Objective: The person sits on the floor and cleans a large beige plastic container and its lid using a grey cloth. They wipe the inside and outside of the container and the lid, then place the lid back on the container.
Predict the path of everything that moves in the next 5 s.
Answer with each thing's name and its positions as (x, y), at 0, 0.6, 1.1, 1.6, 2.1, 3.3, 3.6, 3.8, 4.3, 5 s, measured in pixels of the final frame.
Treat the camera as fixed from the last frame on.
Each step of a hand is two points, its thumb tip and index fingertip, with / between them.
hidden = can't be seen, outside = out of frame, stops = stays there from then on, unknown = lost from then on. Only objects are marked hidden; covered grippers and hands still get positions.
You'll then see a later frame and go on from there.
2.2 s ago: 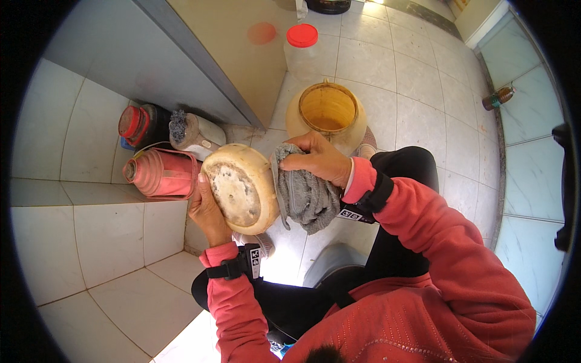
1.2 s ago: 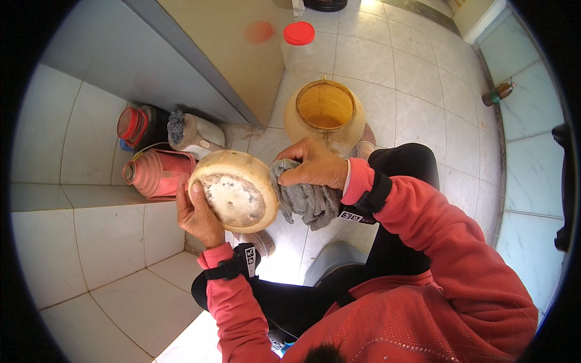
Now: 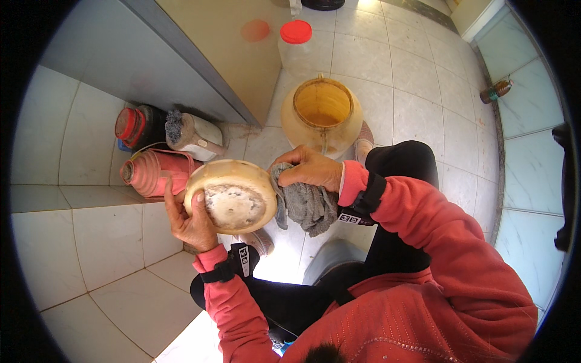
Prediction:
round beige plastic lid: (231, 197) (227, 196) (233, 198) (236, 195) (237, 189) (241, 180) stops
grey cloth: (304, 200) (303, 200) (303, 196) (304, 193) (305, 186) (309, 174) (311, 173) (311, 173) (308, 176) (305, 177)
left hand: (198, 191)/(167, 181) (191, 192)/(165, 182) (199, 189)/(171, 177) (203, 185)/(179, 173) (203, 185)/(189, 170) (213, 195)/(187, 169) (217, 200)/(186, 168) (223, 198)/(186, 167) (234, 194)/(184, 169) (240, 193)/(192, 168)
right hand: (280, 183)/(267, 179) (273, 182)/(266, 178) (274, 180)/(273, 183) (274, 170)/(277, 178) (275, 165)/(272, 162) (282, 152)/(276, 149) (283, 150)/(277, 146) (284, 151)/(277, 147) (279, 151)/(276, 149) (277, 152)/(276, 150)

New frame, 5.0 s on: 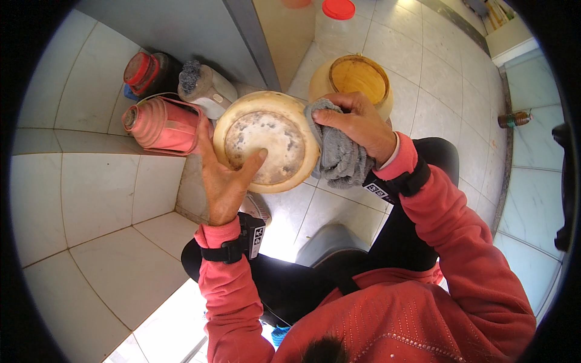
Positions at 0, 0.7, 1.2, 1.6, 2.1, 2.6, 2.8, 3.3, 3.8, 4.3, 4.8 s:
round beige plastic lid: (266, 142) (267, 145) (268, 144) (266, 141) (257, 143) (274, 120) (278, 110) (265, 125) (262, 133) (253, 129) (252, 131)
grey cloth: (338, 150) (334, 157) (334, 154) (334, 154) (331, 161) (330, 162) (327, 155) (321, 165) (322, 163) (327, 166) (327, 163)
left hand: (262, 153)/(209, 117) (277, 157)/(215, 127) (280, 157)/(216, 127) (269, 150)/(215, 126) (255, 143)/(201, 119) (248, 138)/(214, 131) (237, 142)/(254, 149) (238, 136)/(261, 129) (238, 138)/(251, 129) (212, 132)/(226, 123) (215, 129)/(230, 123)
right hand: (314, 116)/(309, 115) (304, 130)/(302, 120) (303, 128)/(301, 118) (304, 126)/(301, 119) (308, 134)/(299, 128) (309, 137)/(304, 126) (315, 125)/(309, 114) (303, 140)/(295, 127) (303, 137)/(294, 117) (308, 139)/(293, 119) (310, 136)/(288, 107)

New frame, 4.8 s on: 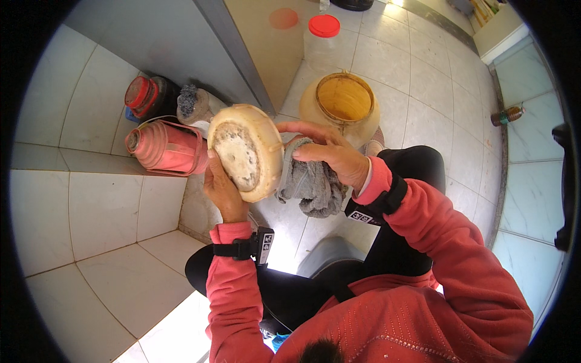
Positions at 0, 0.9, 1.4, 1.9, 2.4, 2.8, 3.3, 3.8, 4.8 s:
round beige plastic lid: (245, 152) (245, 154) (245, 152) (245, 153) (244, 151) (246, 154) (252, 155) (248, 154) (230, 152)
grey cloth: (311, 180) (309, 177) (313, 176) (308, 179) (310, 176) (310, 185) (302, 186) (315, 184) (311, 141)
left hand: (211, 152)/(225, 145) (212, 153)/(228, 149) (208, 154)/(222, 150) (209, 154)/(222, 149) (206, 154)/(217, 147) (205, 155)/(217, 151) (221, 154)/(240, 148) (207, 152)/(222, 149) (225, 168)/(244, 158)
right hand: (294, 156)/(275, 130) (290, 159)/(274, 133) (291, 151)/(279, 137) (295, 153)/(277, 141) (292, 149)/(278, 140) (294, 163)/(276, 143) (288, 167)/(276, 155) (292, 160)/(283, 154) (323, 105)/(314, 118)

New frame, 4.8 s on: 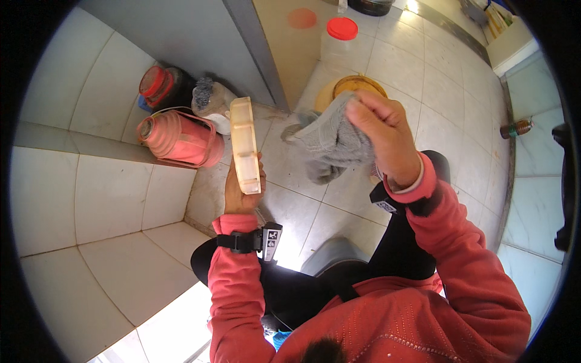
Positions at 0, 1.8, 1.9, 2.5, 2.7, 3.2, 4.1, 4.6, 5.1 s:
round beige plastic lid: (244, 145) (274, 146) (274, 146) (276, 149) (277, 151) (286, 149) (279, 153) (264, 139) (238, 133)
grey cloth: (331, 138) (308, 154) (308, 152) (312, 154) (309, 160) (317, 159) (307, 168) (312, 158) (317, 167)
left hand: (238, 161)/(258, 153) (264, 155)/(277, 153) (266, 155)/(278, 153) (269, 157)/(285, 158) (270, 160)/(286, 156) (287, 164)/(293, 159) (290, 190)/(284, 166) (243, 149)/(251, 141) (213, 145)/(227, 132)
right hand: (345, 104)/(335, 116) (291, 162)/(280, 152) (291, 163)/(280, 152) (295, 171)/(285, 151) (293, 178)/(282, 150) (297, 171)/(286, 135) (293, 209)/(281, 171) (302, 169)/(300, 140) (308, 145)/(297, 137)

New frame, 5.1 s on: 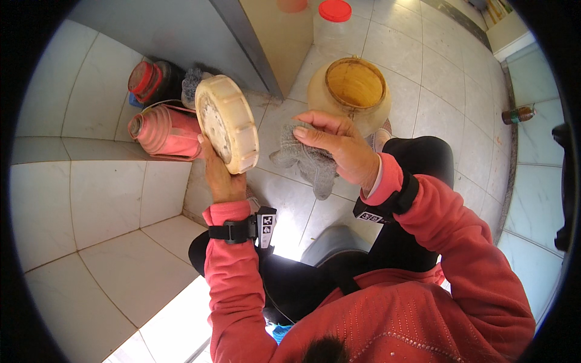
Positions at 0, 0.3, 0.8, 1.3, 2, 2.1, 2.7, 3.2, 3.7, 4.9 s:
round beige plastic lid: (227, 124) (228, 124) (231, 121) (228, 121) (233, 121) (235, 121) (236, 121) (236, 119) (246, 125) (248, 137)
grey cloth: (308, 158) (302, 148) (287, 151) (301, 151) (297, 162) (300, 158) (300, 170) (300, 172) (303, 180) (313, 155)
left hand: (201, 139)/(215, 124) (198, 139)/(215, 121) (196, 137)/(214, 122) (188, 136)/(209, 125) (192, 135)/(214, 124) (192, 135)/(214, 122) (192, 135)/(213, 124) (193, 134)/(213, 121) (201, 135)/(224, 121) (203, 131)/(231, 122)
right hand: (297, 135)/(286, 127) (291, 152)/(280, 138) (282, 166)/(271, 153) (294, 160)/(285, 144) (290, 155)/(290, 149) (286, 156)/(286, 151) (282, 154)/(280, 148) (284, 156)/(278, 156) (287, 174)/(284, 172) (291, 146)/(277, 137)

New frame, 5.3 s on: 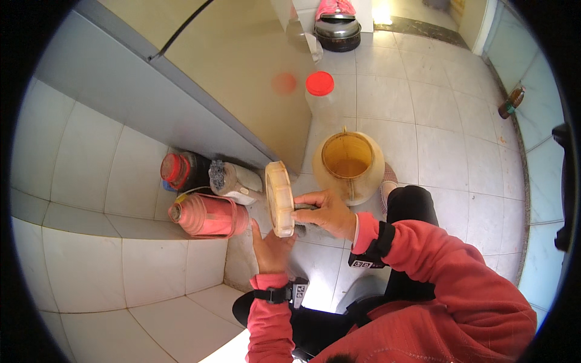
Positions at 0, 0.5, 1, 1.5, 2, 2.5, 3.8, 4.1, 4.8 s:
round beige plastic lid: (280, 199) (266, 187) (269, 198) (270, 195) (267, 196) (268, 195) (274, 182) (265, 186) (278, 186)
grey cloth: (303, 214) (305, 213) (298, 222) (305, 205) (304, 208) (307, 206) (314, 204) (311, 198) (304, 207)
left hand: (246, 220)/(280, 218) (253, 200)/(279, 197) (244, 201)/(261, 187) (243, 197)/(258, 186) (240, 199)/(255, 189) (236, 200)/(252, 190) (264, 207)/(271, 199) (256, 207)/(263, 199) (256, 209)/(262, 199)
right hand: (295, 215)/(287, 207) (294, 221)/(283, 210) (285, 233)/(275, 222) (295, 215)/(287, 202) (291, 209)/(285, 204) (288, 194)/(282, 192) (293, 191)/(287, 184) (298, 184)/(293, 170) (298, 178)/(288, 183)

